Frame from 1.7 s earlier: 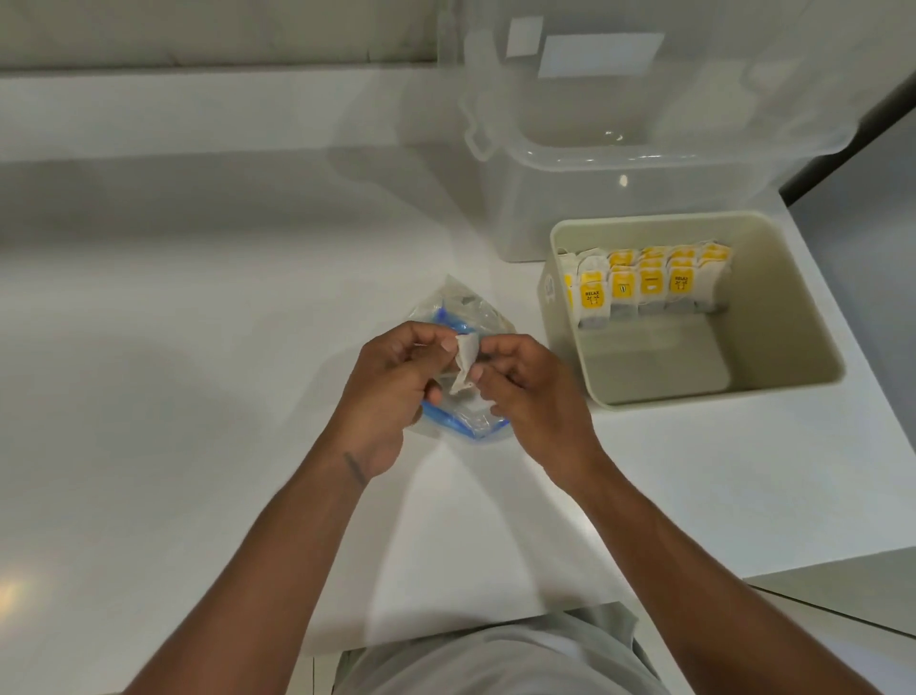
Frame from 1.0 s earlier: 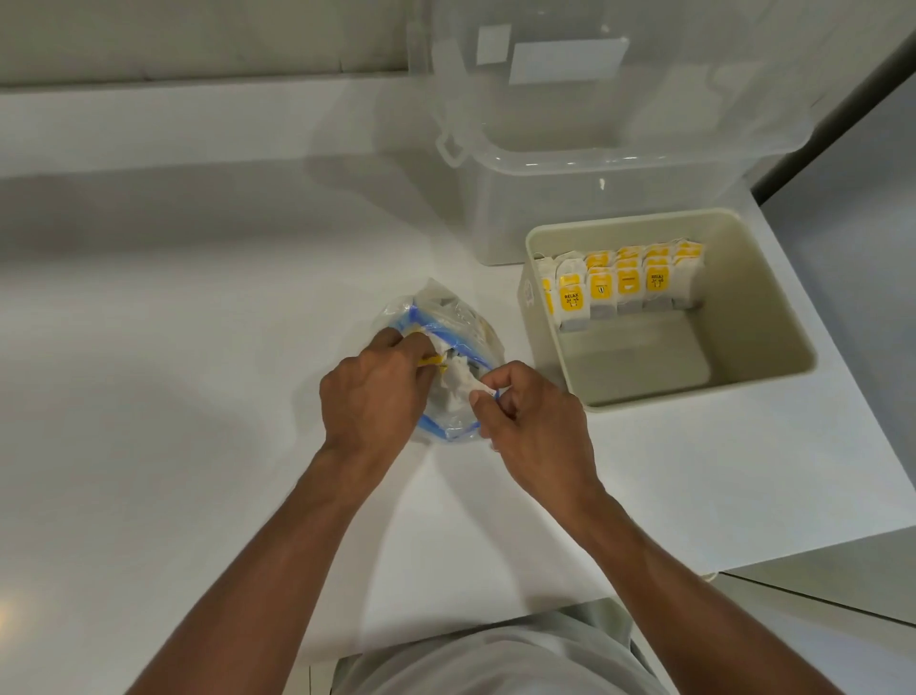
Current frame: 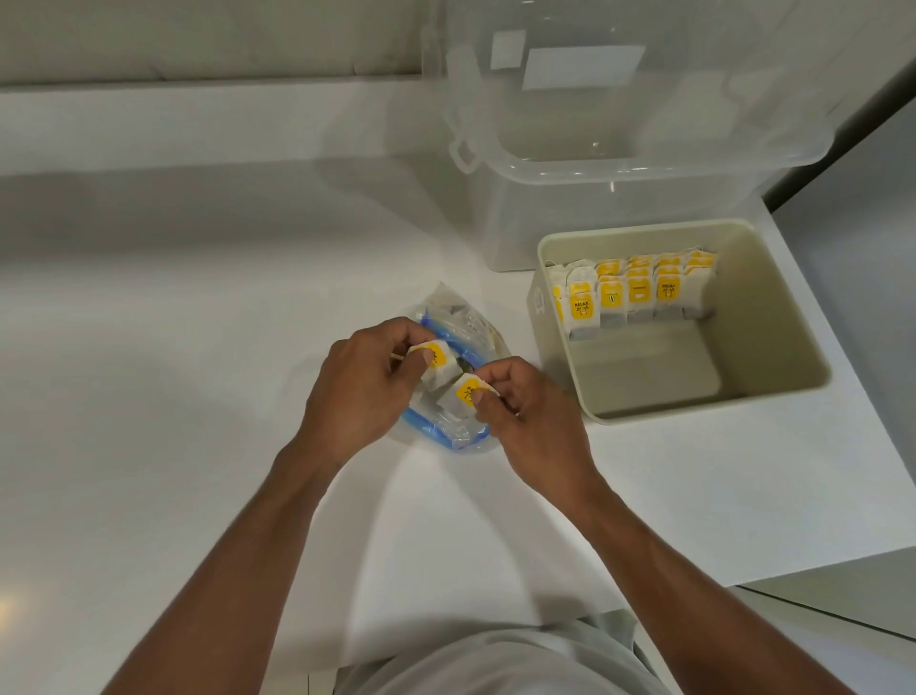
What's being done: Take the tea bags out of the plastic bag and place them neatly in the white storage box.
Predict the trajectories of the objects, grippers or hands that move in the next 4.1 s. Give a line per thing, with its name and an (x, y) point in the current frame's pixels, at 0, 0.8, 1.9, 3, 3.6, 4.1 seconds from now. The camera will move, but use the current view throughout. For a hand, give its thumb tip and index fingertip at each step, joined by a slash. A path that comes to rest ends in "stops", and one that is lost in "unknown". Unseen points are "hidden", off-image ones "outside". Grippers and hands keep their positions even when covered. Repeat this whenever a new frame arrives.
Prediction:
white tea bag with yellow tag: (465, 397) (471, 375) (492, 357) (694, 292) (652, 317) (654, 314)
white tea bag with yellow tag: (438, 363) (447, 354) (469, 314) (644, 296) (612, 320) (617, 322)
left hand: (431, 345)/(433, 344) (436, 347)/(443, 356) (470, 302)/(470, 310) (642, 279)/(644, 276) (611, 291)/(610, 292) (623, 293)/(610, 274)
right hand: (469, 380)/(476, 379) (470, 361)/(476, 359) (486, 345)/(495, 350) (694, 284)/(698, 272) (662, 303)/(656, 301) (658, 301)/(677, 289)

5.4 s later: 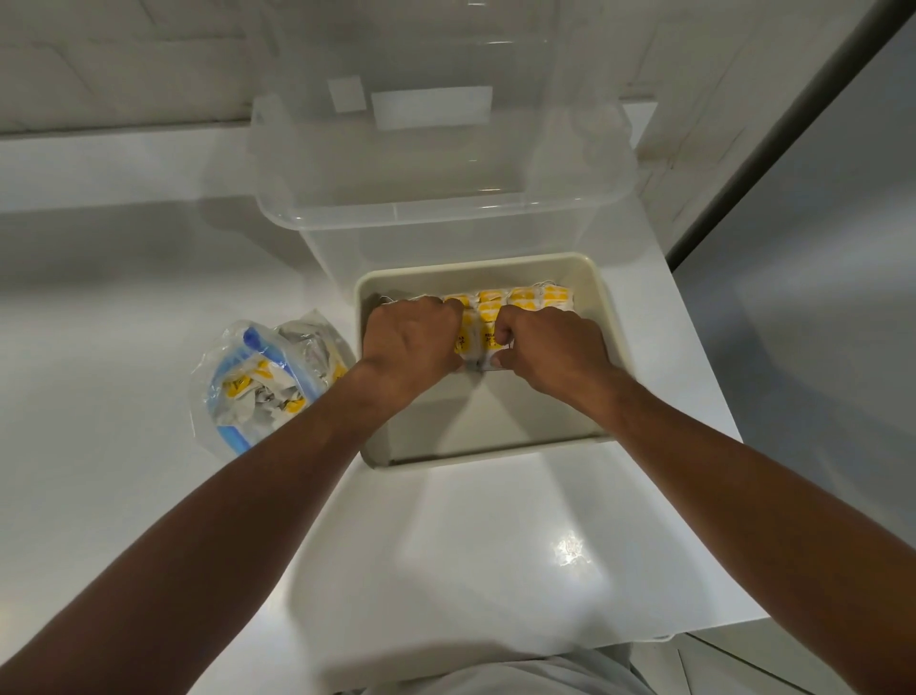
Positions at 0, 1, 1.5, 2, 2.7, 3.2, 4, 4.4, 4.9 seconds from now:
clear plastic zip bag with blue seal: (265, 387) (279, 416) (281, 403) (273, 415) (232, 413) (245, 423) (267, 432) (253, 431) (272, 422)
left hand: (465, 350)/(447, 312) (266, 382)/(259, 348) (233, 469)/(249, 411) (239, 449)/(255, 371) (216, 388)/(226, 338) (202, 361)/(197, 350) (228, 436)/(252, 364) (222, 433)/(246, 366) (240, 444)/(262, 385)
right hand: (489, 354)/(501, 337) (292, 398)/(301, 390) (289, 439)/(305, 389) (289, 417)/(280, 371) (283, 390)/(277, 351) (328, 395)/(284, 387) (274, 469)/(296, 373) (286, 433)/(279, 380) (310, 419)/(314, 372)

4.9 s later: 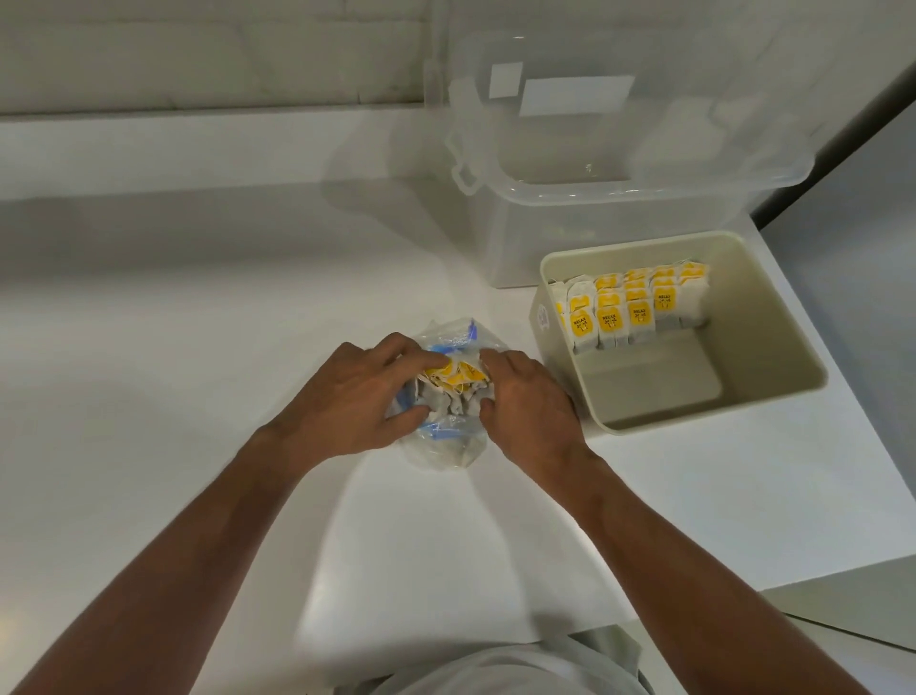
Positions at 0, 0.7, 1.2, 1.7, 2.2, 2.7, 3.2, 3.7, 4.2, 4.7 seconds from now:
white tea bag with yellow tag: hidden (477, 332) (472, 337) (531, 310) (611, 295) (651, 317) (654, 348) (641, 335) (649, 334) (650, 331)
white tea bag with yellow tag: hidden (506, 339) (515, 337) (575, 318) (668, 303) (715, 317) (705, 337) (688, 331) (694, 330) (702, 352)
left hand: (429, 415)/(437, 360) (488, 346)/(492, 311) (462, 324)/(475, 323) (555, 324)/(561, 281) (645, 304)/(653, 277) (682, 308)/(692, 300) (679, 332)/(690, 324) (657, 303)/(660, 298) (673, 353)/(658, 331) (719, 361)/(703, 344)
right hand: (483, 391)/(482, 347) (493, 335)/(497, 342) (525, 322)/(521, 334) (581, 307)/(585, 309) (692, 295)/(689, 290) (743, 295)/(728, 290) (720, 309)/(713, 311) (718, 296)/(706, 302) (724, 331)/(715, 338) (753, 298)/(721, 300)

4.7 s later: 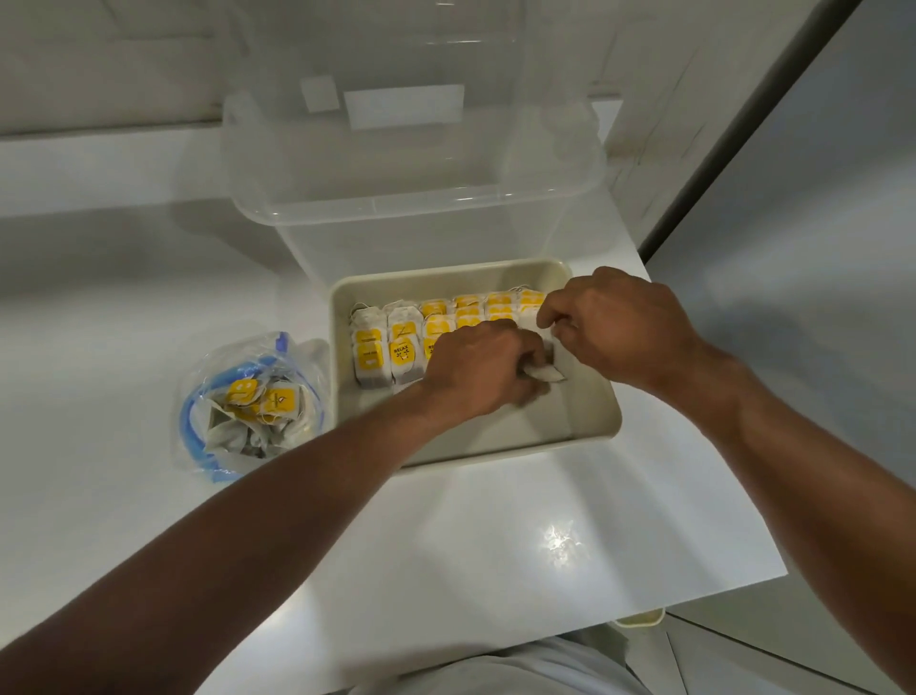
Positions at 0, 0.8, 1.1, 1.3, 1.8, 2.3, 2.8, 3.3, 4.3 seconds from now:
white tea bag with yellow tag: (542, 368) (535, 331) (535, 329) (535, 330) (529, 337) (522, 343) stops
white tea bag with yellow tag: hidden hidden hidden hidden hidden hidden hidden (243, 410) (207, 381)
left hand: (546, 380)/(537, 360) (500, 368)/(514, 342) (492, 386)/(505, 352) (495, 400)/(504, 349) (477, 408)/(484, 348) (368, 388)/(372, 354) (293, 383)/(313, 349) (215, 393)/(237, 385) (188, 379)/(196, 362)
right hand: (562, 313)/(538, 315) (544, 366)/(550, 374) (568, 383)/(575, 387) (553, 368)/(563, 376) (505, 378)/(508, 338) (394, 392)/(396, 368) (345, 390)/(345, 381) (248, 417)/(250, 400) (218, 374)/(219, 375)

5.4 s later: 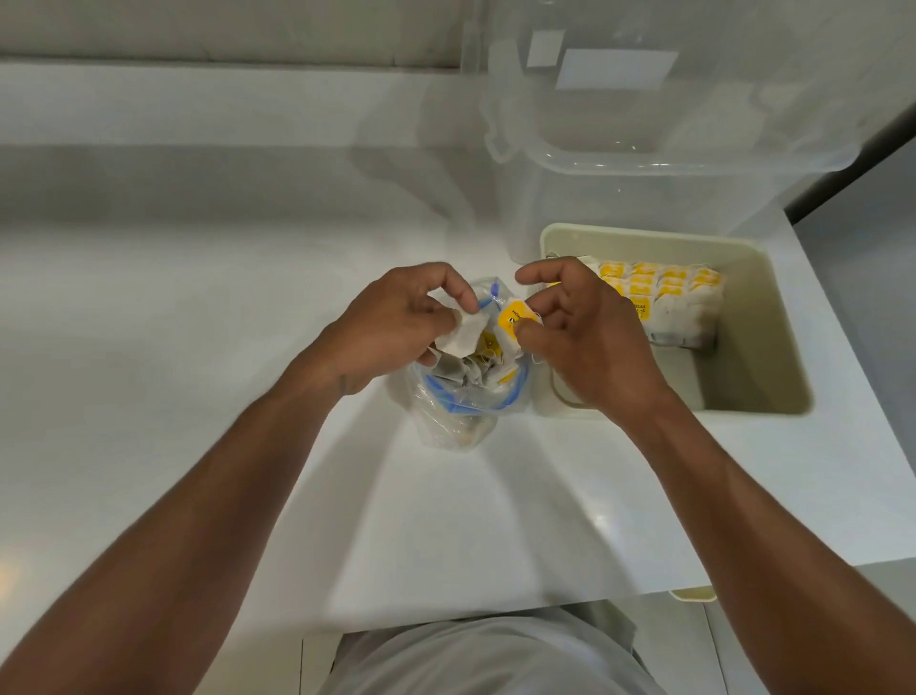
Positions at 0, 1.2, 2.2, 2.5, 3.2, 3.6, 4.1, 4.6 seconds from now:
white tea bag with yellow tag: (461, 332) (471, 305) (487, 311) (483, 305) (603, 282) (572, 338) (563, 331) hidden
white tea bag with yellow tag: (515, 322) (488, 342) (515, 328) (512, 334) (645, 292) (599, 352) (574, 327) (587, 323)
left hand: (450, 320)/(478, 310) (480, 309)/(483, 302) (478, 307)/(461, 312) (475, 298)/(465, 299) (610, 273)/(609, 266) (576, 304)/(566, 302) (564, 273)/(557, 272) (572, 305)/(572, 295)
right hand: (515, 321)/(515, 281) (496, 327)/(498, 322) (517, 317)/(520, 311) (518, 327)/(519, 319) (651, 285)/(652, 272) (608, 342)/(610, 335) (596, 310)/(582, 289) (591, 339)/(608, 328)

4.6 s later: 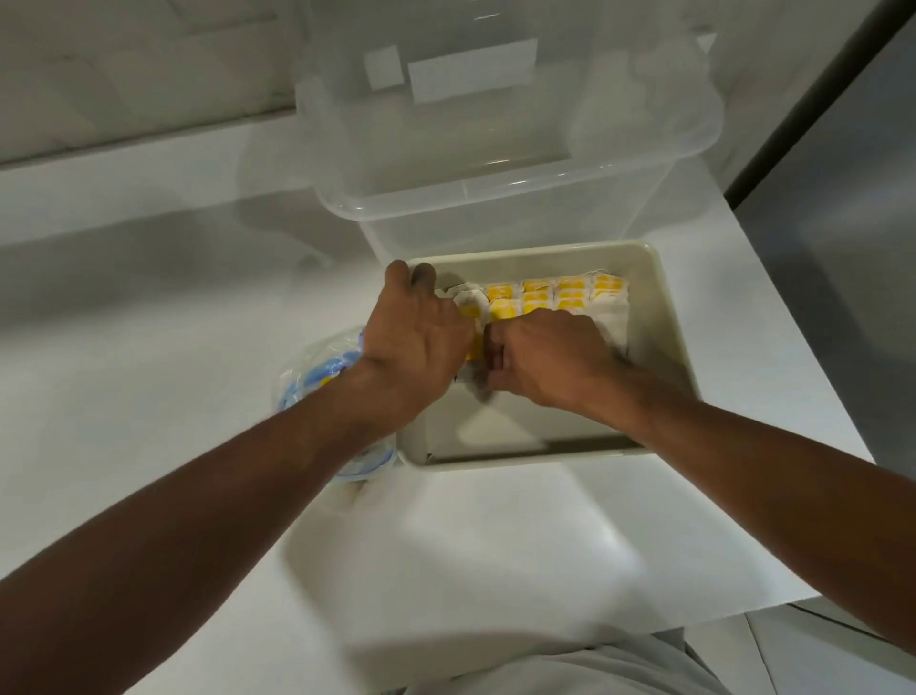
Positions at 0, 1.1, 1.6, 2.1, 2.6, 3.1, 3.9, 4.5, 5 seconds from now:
white tea bag with yellow tag: (475, 355) (459, 346) (459, 346) (459, 346) (459, 346) (459, 346) hidden hidden hidden
white tea bag with yellow tag: hidden hidden (328, 412) (334, 421) (349, 393) (355, 409) (364, 411) (322, 399) (286, 399)
white tea bag with yellow tag: hidden hidden hidden hidden (320, 395) (335, 400) (332, 391) (310, 380) (299, 351)
left hand: (448, 342)/(442, 333) (430, 369)/(429, 324) (310, 394)/(327, 380) (320, 408)/(322, 402) (312, 374)/(326, 367) (329, 369)/(331, 371) (331, 398)/(318, 388) (318, 367)/(318, 367) (303, 340)/(302, 341)
right hand: (476, 375)/(496, 359) (427, 364)/(448, 346) (339, 417)/(331, 399) (320, 419)/(339, 395) (358, 388)/(372, 395) (309, 403)/(363, 415) (366, 404)/(356, 368) (318, 405)/(328, 390) (285, 409)/(296, 390)

